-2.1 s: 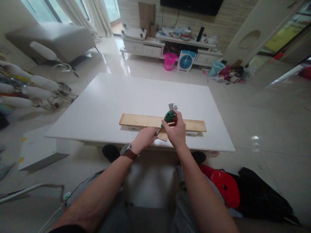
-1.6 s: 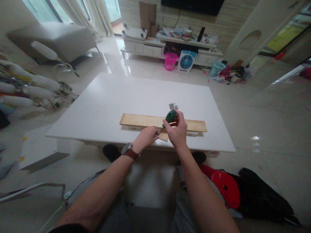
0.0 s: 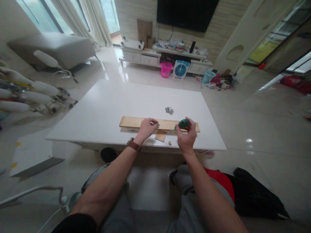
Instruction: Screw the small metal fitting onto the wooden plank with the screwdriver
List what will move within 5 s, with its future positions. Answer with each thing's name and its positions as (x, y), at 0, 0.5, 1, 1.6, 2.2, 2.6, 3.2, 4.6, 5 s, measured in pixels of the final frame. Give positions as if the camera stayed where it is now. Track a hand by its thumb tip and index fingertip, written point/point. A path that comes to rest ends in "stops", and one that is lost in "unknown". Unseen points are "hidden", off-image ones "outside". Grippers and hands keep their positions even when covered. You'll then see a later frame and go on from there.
green-handled screwdriver: (183, 124) (186, 118) (179, 115) (183, 118) (181, 112) (181, 112) (180, 113) (179, 110) (179, 109)
left hand: (157, 124)/(159, 123) (158, 124)/(157, 121) (155, 127)/(155, 124) (156, 124)/(159, 119) (154, 122)/(155, 122) (154, 125)/(157, 124) (153, 125)/(156, 125) (155, 128)/(156, 132) (156, 128)/(155, 132)
right hand: (178, 123)/(185, 116) (181, 119)/(186, 112) (174, 117)/(180, 110) (178, 118)/(189, 113) (176, 113)/(184, 106) (176, 113)/(183, 106) (176, 114)/(183, 106) (177, 113)/(185, 101) (178, 114)/(186, 101)

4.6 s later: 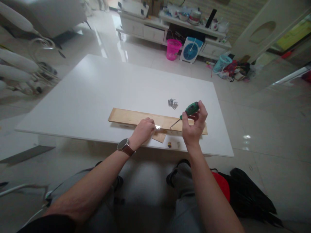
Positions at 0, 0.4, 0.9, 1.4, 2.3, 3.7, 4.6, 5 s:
green-handled screwdriver: (189, 111) (189, 111) (188, 110) (187, 110) (186, 109) (171, 110) (166, 110) (166, 109)
right hand: (184, 115)/(200, 101) (185, 116)/(201, 100) (185, 116)/(201, 99) (185, 115)/(199, 99) (184, 115)/(197, 98) (169, 115)/(180, 100) (166, 115)/(171, 99) (168, 115)/(171, 98)

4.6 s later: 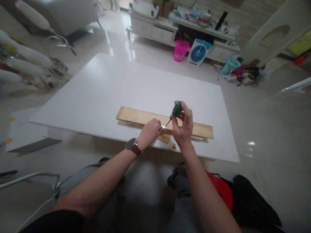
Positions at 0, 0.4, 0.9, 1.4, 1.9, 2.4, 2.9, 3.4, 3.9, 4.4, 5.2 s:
right hand: (174, 117)/(182, 101) (176, 116)/(182, 100) (177, 115)/(182, 101) (178, 115)/(182, 101) (176, 115)/(181, 103) (177, 115)/(180, 103) (177, 114)/(178, 102) (180, 114)/(179, 101) (177, 114)/(179, 101) stops

